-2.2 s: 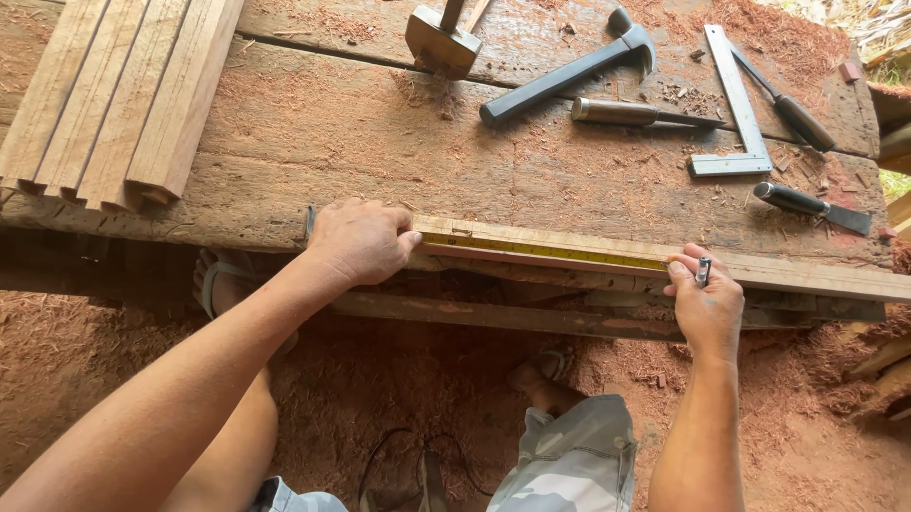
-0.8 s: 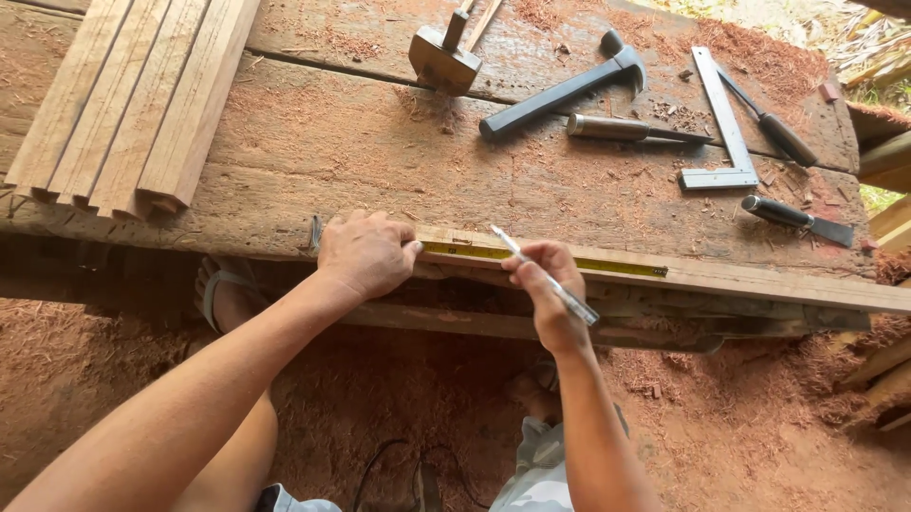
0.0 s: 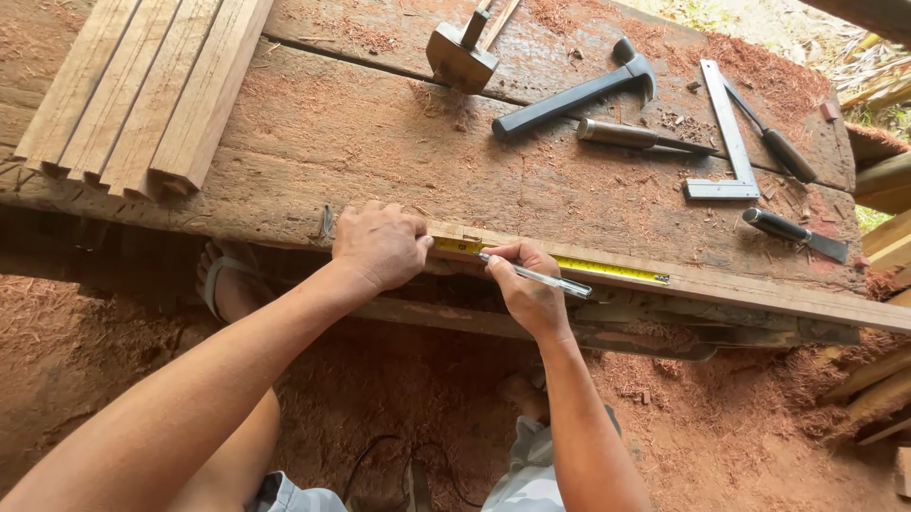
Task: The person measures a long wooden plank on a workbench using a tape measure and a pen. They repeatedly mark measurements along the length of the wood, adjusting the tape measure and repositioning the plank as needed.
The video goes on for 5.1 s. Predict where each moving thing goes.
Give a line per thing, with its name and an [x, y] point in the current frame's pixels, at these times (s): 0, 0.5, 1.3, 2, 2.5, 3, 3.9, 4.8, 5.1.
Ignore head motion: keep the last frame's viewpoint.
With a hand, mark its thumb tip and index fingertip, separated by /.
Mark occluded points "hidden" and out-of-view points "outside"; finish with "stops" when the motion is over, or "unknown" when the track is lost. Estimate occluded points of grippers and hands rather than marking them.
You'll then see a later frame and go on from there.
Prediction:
yellow tape measure: [463, 246] [461, 246] [463, 245] [462, 246] [467, 246] [516, 252] [529, 195] [521, 198] [521, 198]
silver pen: [538, 276] [538, 277] [540, 275] [542, 274] [531, 281] [516, 402] [558, 269] [531, 249] [529, 249]
left hand: [431, 242]/[421, 237] [432, 241]/[424, 235] [432, 242]/[422, 235] [431, 240]/[423, 236] [431, 241]/[423, 237] [429, 241]/[421, 235] [429, 218]/[421, 220] stops
right hand: [493, 260]/[487, 256] [491, 259]/[487, 254] [492, 258]/[489, 255] [495, 259]/[493, 257] [488, 258]/[487, 256] [476, 386]/[477, 388] [515, 250]/[514, 247] [486, 237]/[482, 232] [485, 236]/[482, 233]

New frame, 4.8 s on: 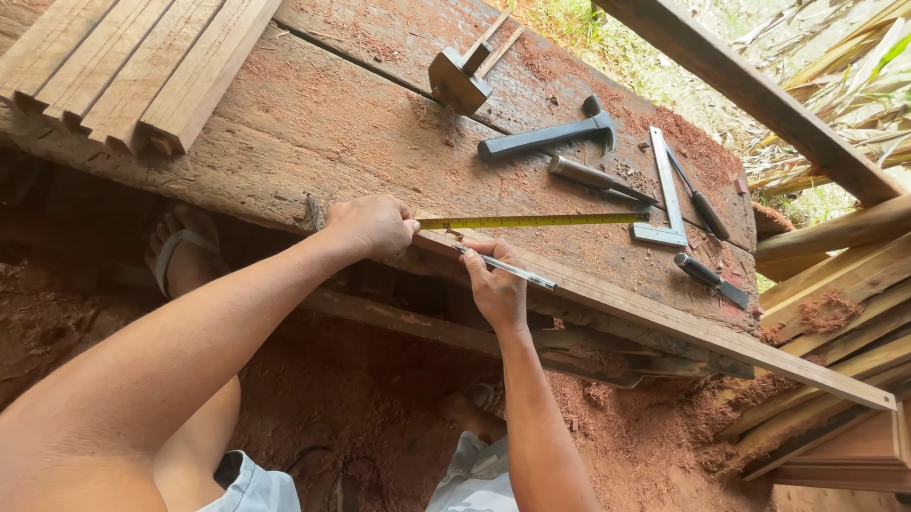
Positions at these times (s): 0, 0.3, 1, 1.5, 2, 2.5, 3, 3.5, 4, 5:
yellow tape measure: [505, 220] [506, 220] [518, 218] [457, 238] [368, 208] [300, 177] [465, 380] [441, 303] [417, 237] [408, 229]
silver pen: [508, 267] [507, 267] [482, 415] [444, 441] [448, 431] [447, 427] [480, 425] [518, 370] [565, 311] [545, 293]
left hand: [416, 227]/[411, 229] [418, 226]/[410, 228] [421, 228]/[411, 228] [414, 246]/[419, 210] [362, 227]/[366, 195] [305, 210]/[294, 164] [449, 423]/[476, 374] [409, 285]/[388, 262] [294, 189]/[287, 180] [304, 199]/[275, 186]
right hand: [470, 251]/[466, 246] [468, 250]/[466, 246] [448, 396]/[448, 394] [423, 437]/[422, 437] [421, 424]/[418, 425] [432, 412]/[426, 405] [458, 392]/[463, 363] [501, 349]/[502, 346] [554, 291]/[561, 285] [532, 276]/[534, 274]

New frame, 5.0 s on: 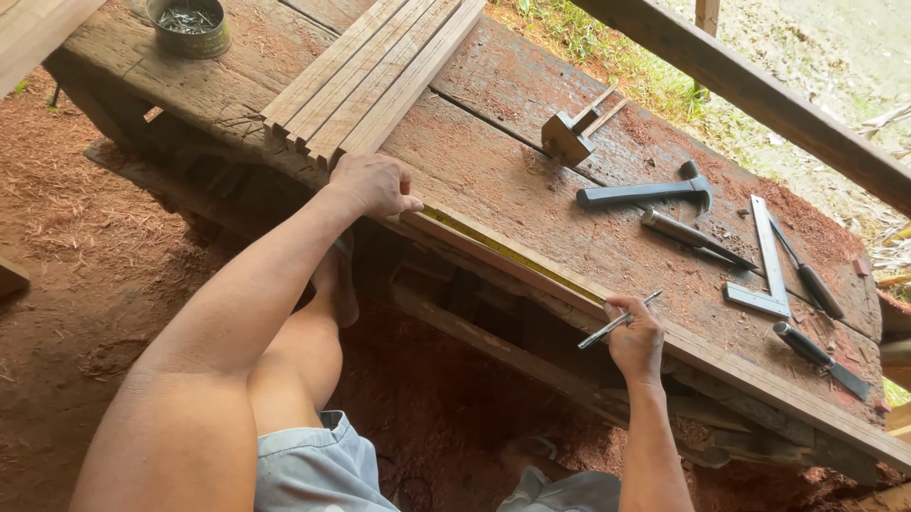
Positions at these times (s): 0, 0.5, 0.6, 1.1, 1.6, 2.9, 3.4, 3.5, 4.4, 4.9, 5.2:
long wooden plank with mortise holes: [598, 296] [598, 296] [598, 296] [630, 318] [634, 317] [694, 347] stops
yellow tape measure: [498, 246] [498, 244] [499, 244] [495, 244] [493, 245] [468, 251] stops
silver pen: [618, 321] [618, 321] [620, 324] [643, 354] [635, 351] [643, 350] [639, 335] stops
left hand: [421, 210]/[401, 199] [423, 209]/[403, 201] [421, 209]/[402, 202] [421, 207]/[403, 196] [417, 211]/[397, 200] [392, 218]/[370, 205] stops
right hand: [606, 304]/[608, 302] [605, 303]/[610, 300] [606, 305]/[612, 300] [649, 328]/[654, 325] [646, 328]/[649, 324] [619, 329]/[618, 325] [615, 321]/[615, 320] stops

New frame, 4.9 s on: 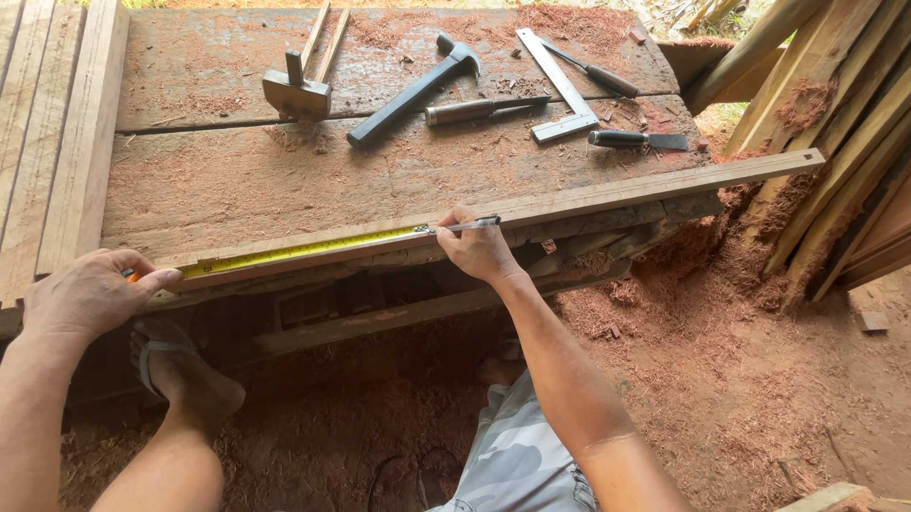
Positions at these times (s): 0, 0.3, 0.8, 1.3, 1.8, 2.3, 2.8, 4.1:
long wooden plank with mortise holes: [512, 209] [512, 209] [512, 209] [493, 221] [460, 220] [462, 223] stops
yellow tape measure: [289, 252] [289, 253] [290, 253] [280, 239] [373, 211] [379, 217] [398, 221] [410, 229]
silver pen: [468, 225] [469, 225] [524, 213] [581, 216] [523, 221] [537, 222] [556, 220] [551, 237]
left hand: [177, 281]/[148, 283] [175, 281]/[146, 281] [179, 279]/[151, 279] [177, 263]/[152, 268] [297, 218]/[273, 223] [302, 230]/[280, 232] [317, 232]/[301, 228] [307, 237]/[308, 230]
right hand: [445, 230]/[445, 229] [444, 229]/[445, 228] [493, 200]/[486, 200] [544, 224]/[564, 194] [482, 228]/[517, 190] [505, 208]/[521, 195] [527, 201]/[536, 199] [526, 218]/[537, 206]

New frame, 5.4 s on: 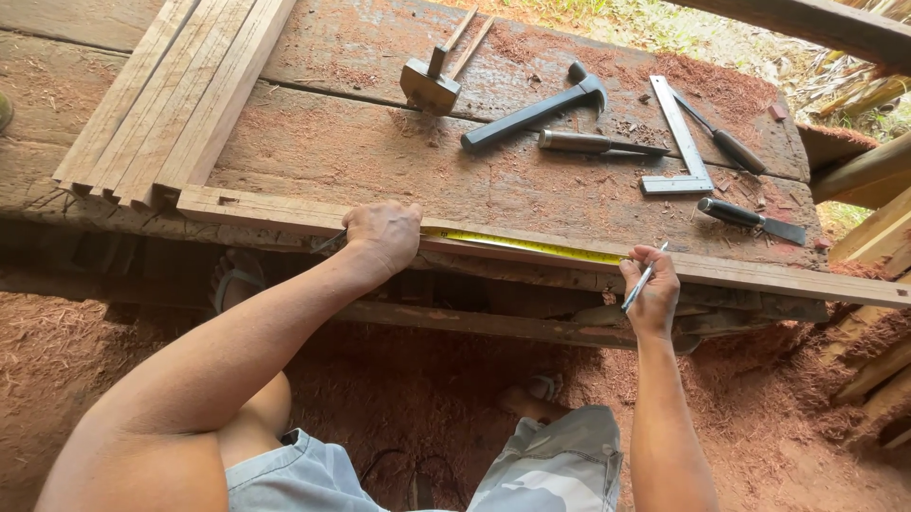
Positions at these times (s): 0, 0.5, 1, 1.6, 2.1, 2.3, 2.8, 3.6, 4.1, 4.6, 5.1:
long wooden plank with mortise holes: [541, 245] [541, 245] [541, 245] [541, 245] [541, 245] [541, 245] [543, 260] [569, 243] [517, 196] [444, 195] [430, 194]
yellow tape measure: [501, 242] [493, 243] [491, 241] [473, 237] [478, 237] [487, 238] [461, 177] outside outside [474, 206] [493, 181]
silver pen: [642, 280] [700, 291] [676, 272] [665, 267] [667, 266] [671, 267] [685, 294] [648, 273] [587, 230] [496, 223] [630, 305]
left hand: [404, 226]/[405, 221] [409, 229]/[396, 228] [402, 230]/[381, 234] [387, 225]/[366, 225] [395, 225]/[371, 226] [402, 226]/[374, 230] [386, 202]/[368, 201] [20, 42]/[42, 72] [17, 73]/[22, 98] [363, 203]/[353, 196] [393, 167]/[380, 165]
right hand: [623, 262]/[636, 251] [692, 258]/[688, 242] [645, 261]/[644, 263] [634, 258]/[639, 261] [636, 257]/[638, 261] [641, 258]/[640, 262] [648, 297]/[683, 257] [615, 269]/[639, 238] [553, 229]/[581, 207] [459, 221]/[489, 188] [623, 263]/[634, 258]

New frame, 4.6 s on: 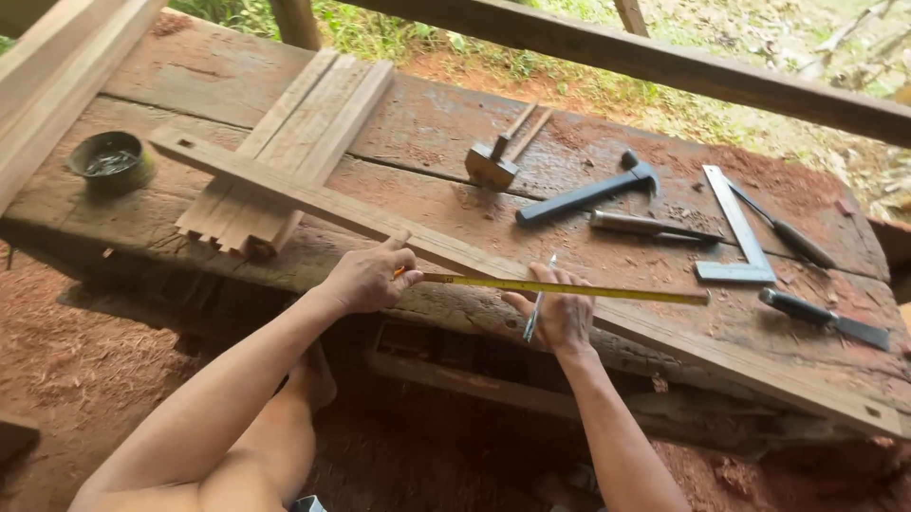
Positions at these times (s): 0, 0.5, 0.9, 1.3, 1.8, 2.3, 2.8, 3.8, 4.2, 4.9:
long wooden plank with mortise holes: [491, 270] [479, 270] [490, 280] [496, 281] [496, 285] stops
yellow tape measure: [520, 284] [538, 263] [556, 295] [560, 299] [559, 301] [562, 304] [561, 304] [562, 301] [533, 293] [547, 296]
silver pen: [539, 300] [676, 393] [675, 367] [680, 372] [682, 374] [679, 372] [679, 371] [756, 384] [744, 373] [745, 364]
left hand: [419, 277]/[411, 269] [449, 247]/[437, 244] [494, 272]/[480, 269] [503, 273]/[486, 270] [487, 269]/[476, 272] [482, 277]/[475, 271] [484, 273]/[472, 274] [483, 273]/[460, 277] [454, 271]/[439, 269] [474, 273]/[454, 276]
right hand: [505, 297]/[534, 268] [667, 349]/[679, 345] [655, 341]/[670, 324] [668, 343]/[670, 339] [666, 346]/[669, 343] [665, 344]/[667, 342] [663, 345]/[668, 342] [727, 364]/[721, 362] [720, 355]/[712, 356] [723, 351]/[718, 356]

